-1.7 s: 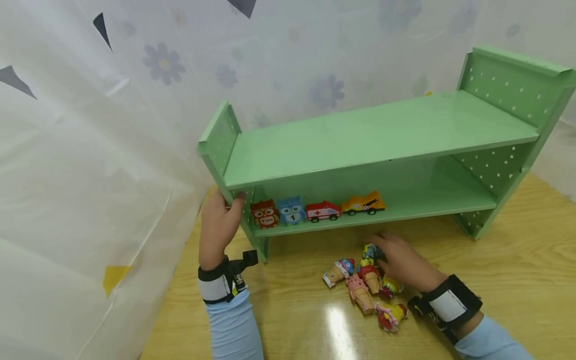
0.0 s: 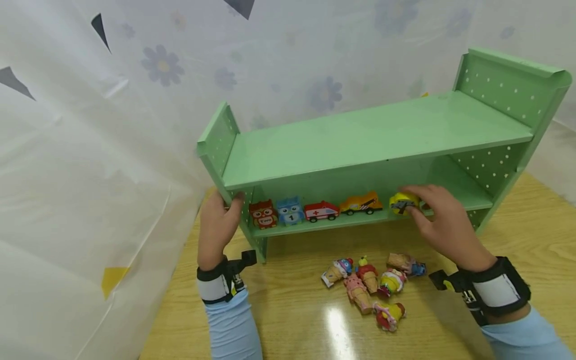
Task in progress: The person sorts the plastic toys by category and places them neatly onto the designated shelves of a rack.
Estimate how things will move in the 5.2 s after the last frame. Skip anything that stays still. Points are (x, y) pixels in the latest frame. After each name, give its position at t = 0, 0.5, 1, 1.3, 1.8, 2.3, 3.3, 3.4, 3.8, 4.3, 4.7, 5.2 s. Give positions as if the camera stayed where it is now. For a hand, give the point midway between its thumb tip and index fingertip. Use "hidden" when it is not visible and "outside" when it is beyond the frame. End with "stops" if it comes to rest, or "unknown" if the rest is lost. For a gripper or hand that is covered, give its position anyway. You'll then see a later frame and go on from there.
blue and pink Stitch ice cream cone toy: (406, 264) (406, 264) (406, 264) (406, 264) (406, 264) (406, 264) (400, 263) (400, 263) (403, 263) (413, 261) (416, 260) (350, 215)
right hand: (406, 200) (403, 193) (400, 193) (404, 193) (433, 205) (440, 234) (410, 257) (407, 259) (407, 263) (410, 259) (410, 257) (345, 218)

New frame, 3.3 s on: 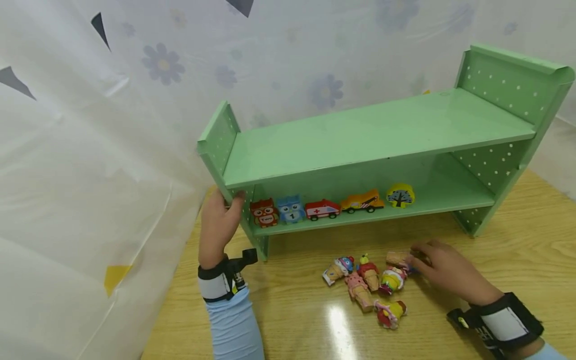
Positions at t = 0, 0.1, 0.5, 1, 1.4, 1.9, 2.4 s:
blue and pink Stitch ice cream cone toy: (401, 261) (401, 261) (404, 261) (414, 260) (417, 258) (351, 214) (260, 156)
right hand: (411, 256) (408, 257) (408, 261) (411, 258) (411, 256) (346, 216) (260, 160)

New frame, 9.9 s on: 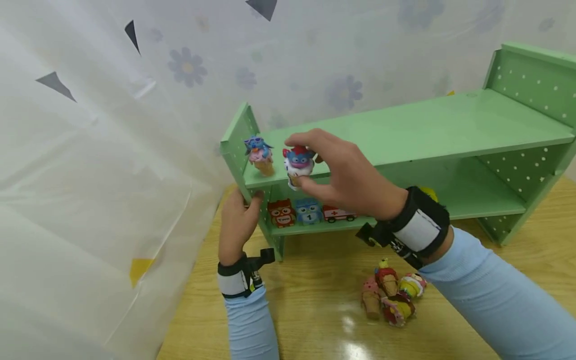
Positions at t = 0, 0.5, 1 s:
blue and white ice cream cone toy with red top: (299, 164) (293, 145) (291, 144)
right hand: (295, 162) (289, 140) (290, 140)

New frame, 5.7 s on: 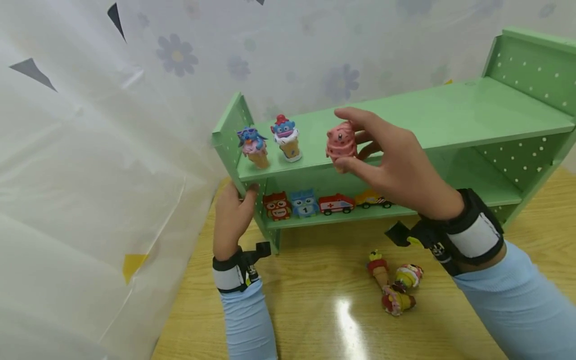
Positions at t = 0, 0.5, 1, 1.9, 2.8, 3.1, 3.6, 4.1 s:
pink bear ice cream cone toy: (341, 144) (326, 130) (322, 133) stops
right hand: (341, 140) (327, 123) (323, 127) (372, 137) (368, 254) (369, 265) (371, 271) (367, 270)

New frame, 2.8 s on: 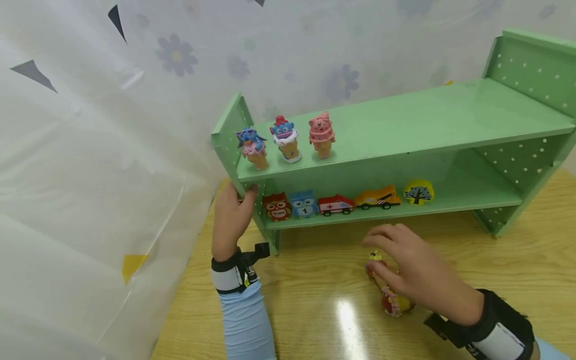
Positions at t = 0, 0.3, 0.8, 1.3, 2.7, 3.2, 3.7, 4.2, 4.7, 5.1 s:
yellow and red alien ice cream cone toy: (375, 265) (375, 265) (370, 269) (371, 265) (370, 207) (362, 141) (356, 126) stops
right hand: (367, 255) (369, 267) (370, 273) (367, 272) (368, 211) (361, 144) (353, 125) (351, 126) (392, 125) (426, 149)

